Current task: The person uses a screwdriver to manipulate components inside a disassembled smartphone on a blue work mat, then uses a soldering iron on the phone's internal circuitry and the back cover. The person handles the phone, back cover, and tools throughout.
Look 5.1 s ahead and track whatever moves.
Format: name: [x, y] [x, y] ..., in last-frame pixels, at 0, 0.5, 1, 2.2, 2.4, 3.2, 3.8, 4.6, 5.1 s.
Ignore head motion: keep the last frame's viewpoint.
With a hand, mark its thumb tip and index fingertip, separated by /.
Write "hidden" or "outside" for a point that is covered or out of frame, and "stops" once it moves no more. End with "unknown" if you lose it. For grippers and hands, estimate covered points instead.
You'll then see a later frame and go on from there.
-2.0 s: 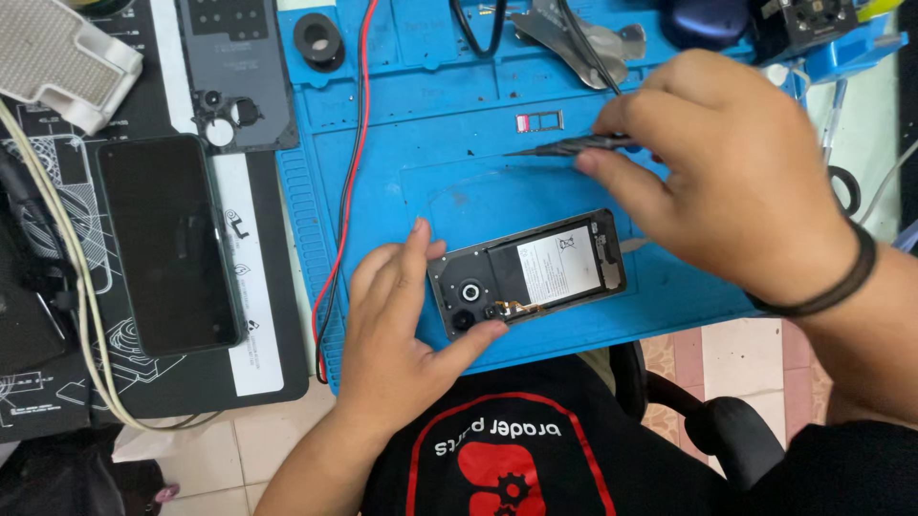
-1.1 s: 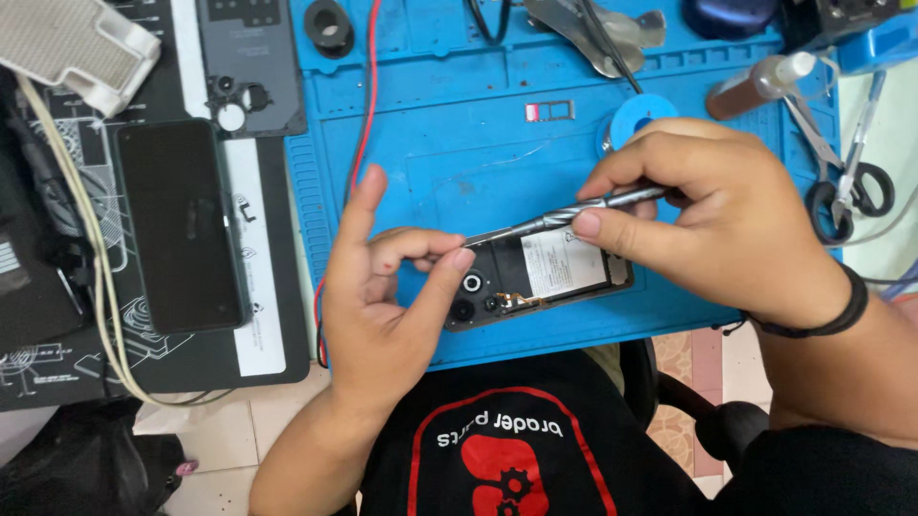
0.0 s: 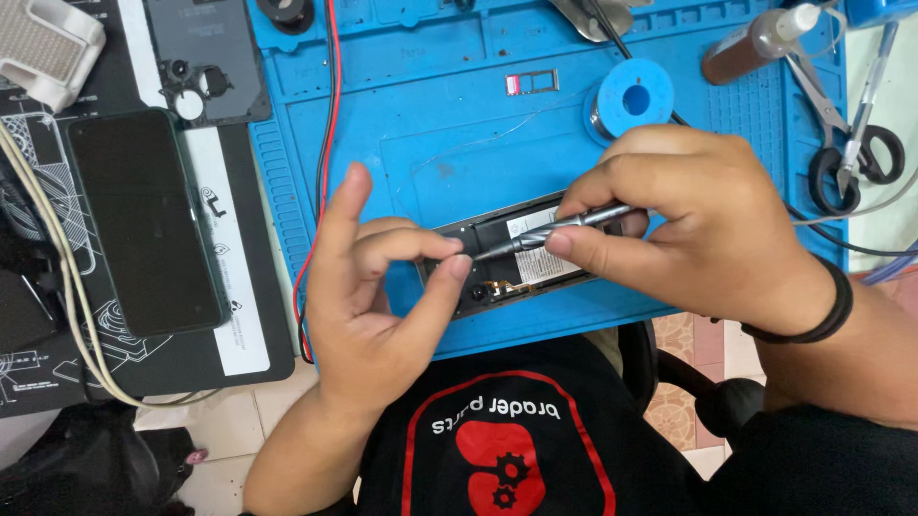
silver precision screwdriver: [552, 231] [616, 231] [582, 251] [696, 261] [682, 270] [637, 266] [657, 264] [640, 266] [671, 246]
left hand: [459, 265]/[353, 178] [449, 286]/[346, 196] [483, 301]/[359, 200] [474, 330]/[338, 188] [473, 331]/[367, 189] [474, 324]/[376, 190] [476, 316]/[397, 192] [467, 312]/[391, 191] [523, 300]/[502, 249]
right hand: [560, 246]/[570, 215] [637, 236]/[651, 209] [601, 255]/[602, 234] [719, 285]/[728, 250] [717, 298]/[729, 266] [659, 308]/[686, 257] [688, 301]/[722, 274] [712, 306]/[688, 273] [679, 259]/[706, 216]

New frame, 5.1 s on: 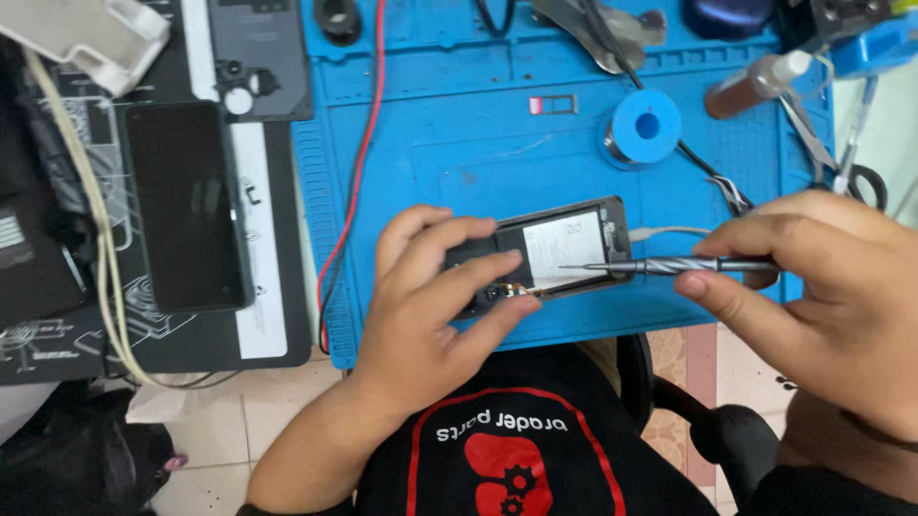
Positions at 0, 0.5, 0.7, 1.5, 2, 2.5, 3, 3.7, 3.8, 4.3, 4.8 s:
silver precision screwdriver: [671, 265] [730, 273] [743, 273] [680, 303] [619, 325] [606, 329] [696, 298] [647, 288] [624, 282] [649, 290] [626, 293]
left hand: [528, 309]/[511, 257] [517, 321]/[502, 272] [577, 307]/[611, 261] [546, 320]/[493, 231] [525, 345]/[487, 258] [517, 347]/[478, 290] [484, 338]/[388, 190] [481, 322]/[423, 193] [482, 322]/[424, 193] [480, 321]/[425, 199] [464, 321]/[407, 200]
right hand: [678, 278]/[704, 239] [732, 285]/[757, 258] [746, 285]/[772, 269] [670, 311]/[689, 293] [622, 338]/[636, 314] [621, 336]/[627, 320] [711, 328]/[734, 294] [666, 333]/[705, 310] [678, 330]/[664, 283] [669, 320]/[680, 268] [632, 338]/[674, 313]

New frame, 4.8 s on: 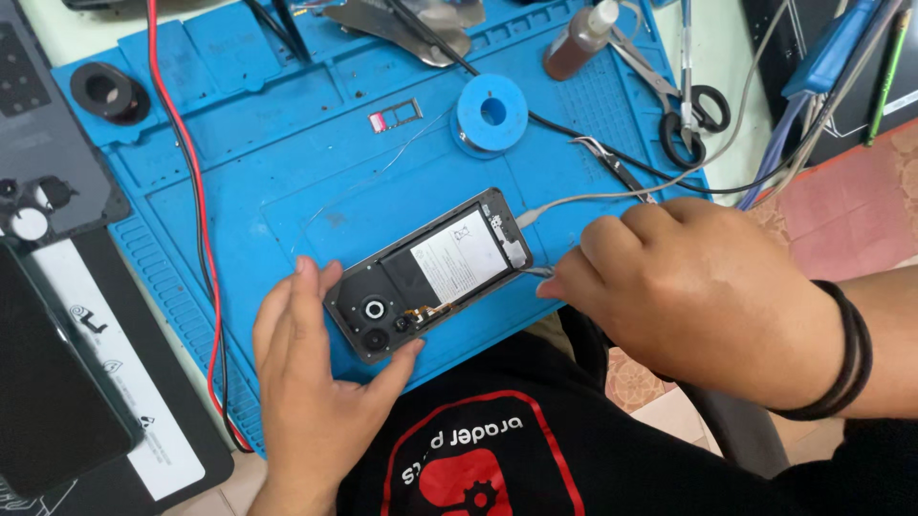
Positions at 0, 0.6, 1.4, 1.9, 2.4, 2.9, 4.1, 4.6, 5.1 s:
silver precision screwdriver: [544, 271] [709, 149] [652, 129] [626, 120] stops
blue soldering-iron-style tool: hidden hidden outside outside [619, 346] [591, 353] [574, 362] stops
left hand: [411, 344]/[299, 252] [395, 342]/[287, 259] [407, 317]/[311, 253] [414, 304]/[328, 240] [411, 321]/[317, 252] [406, 332]/[307, 259] [404, 341]/[304, 267] stops
right hand: [568, 304]/[596, 268] [742, 156]/[735, 141] outside outside [614, 319]/[580, 292] [572, 321]/[555, 310] [547, 336]/[548, 314] [545, 338]/[558, 323] [542, 336]/[557, 317]

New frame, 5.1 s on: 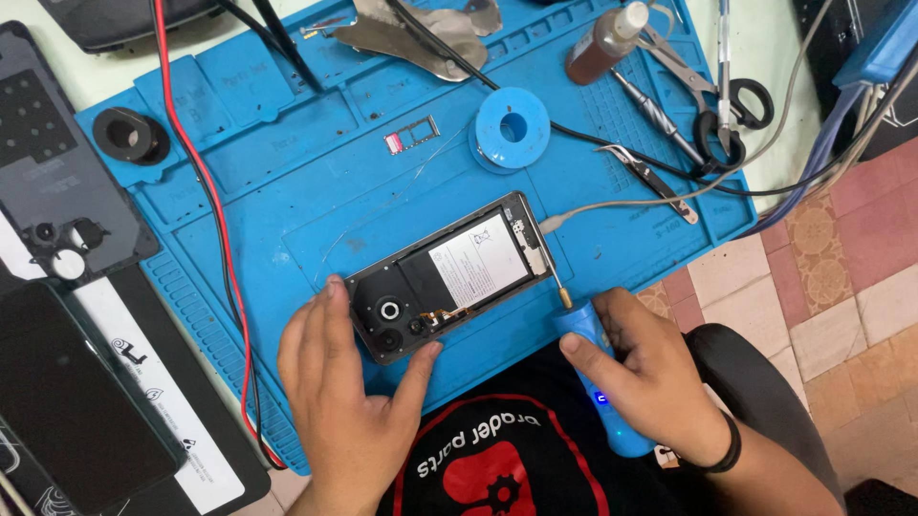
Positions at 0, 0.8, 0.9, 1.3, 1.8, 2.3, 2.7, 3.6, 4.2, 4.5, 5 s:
right hand: [568, 340]/[584, 319] [576, 340]/[589, 316] [574, 339]/[586, 310] [579, 338]/[593, 318] [578, 339]/[587, 308] [604, 359]/[589, 307] [595, 361]/[595, 316] [595, 352]/[593, 307] [594, 354]/[596, 307] [589, 356]/[594, 309] [587, 354]/[593, 304]

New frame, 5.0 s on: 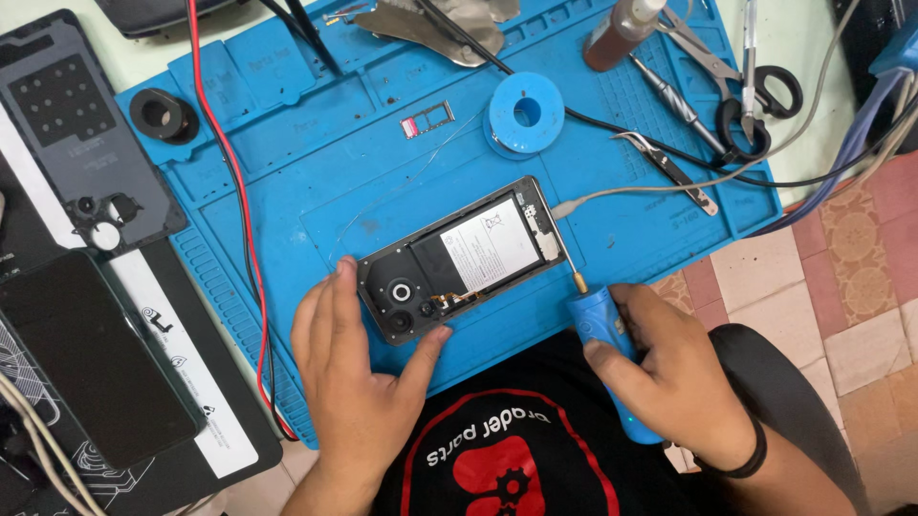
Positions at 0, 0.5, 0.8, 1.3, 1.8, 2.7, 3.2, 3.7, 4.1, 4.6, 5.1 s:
blue soldering-iron-style tool: [610, 355] [608, 343] [653, 351] [693, 290] [632, 278] [669, 241] [633, 222] [654, 227] [657, 224] [629, 243] [520, 320]
dark gray phone back cover: [80, 138] [80, 138] [80, 138] [80, 138] [80, 138] [80, 138] [143, 135] [138, 101] [105, 112] outside [124, 333]
left hand: [442, 332]/[342, 260] [424, 338]/[347, 269] [422, 367]/[365, 313] [438, 344]/[305, 264] [458, 323]/[329, 253] [470, 325]/[345, 251] [180, 120]/[92, 104] [192, 114]/[88, 96] [95, 110]/[68, 110] outside [156, 335]/[267, 255]
right hand: [598, 347]/[607, 297] [599, 341]/[600, 292] [652, 362]/[630, 303] [699, 323]/[668, 249] [650, 313]/[609, 250] [665, 285]/[647, 201] [650, 269]/[618, 192] [649, 255]/[629, 189] [656, 249]/[635, 186] [631, 258]/[599, 203] [536, 347]/[492, 294]

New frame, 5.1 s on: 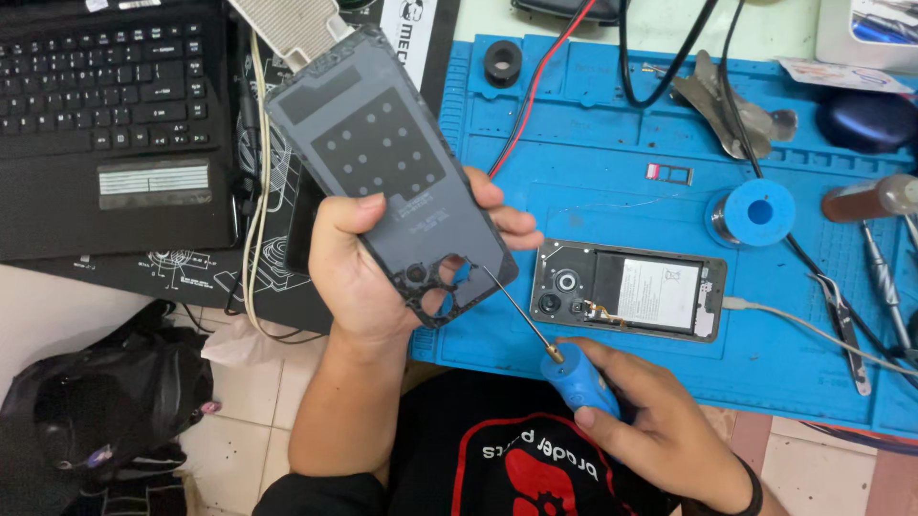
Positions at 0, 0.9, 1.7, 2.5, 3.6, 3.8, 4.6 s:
blue soldering-iron-style tool: [579, 384] [572, 398] [572, 395] [571, 407] [550, 412] stops
left hand: [363, 195]/[471, 192] [377, 196]/[509, 209] [363, 205]/[484, 181] [356, 206]/[423, 115] [350, 227]/[460, 141] [346, 232]/[458, 142] [364, 234]/[489, 163]
right hand: [580, 416]/[567, 347] [570, 427]/[560, 361] [568, 425]/[562, 358] [572, 437]/[566, 369] [550, 445]/[541, 375] [548, 441]/[540, 373] [542, 440]/[541, 370]

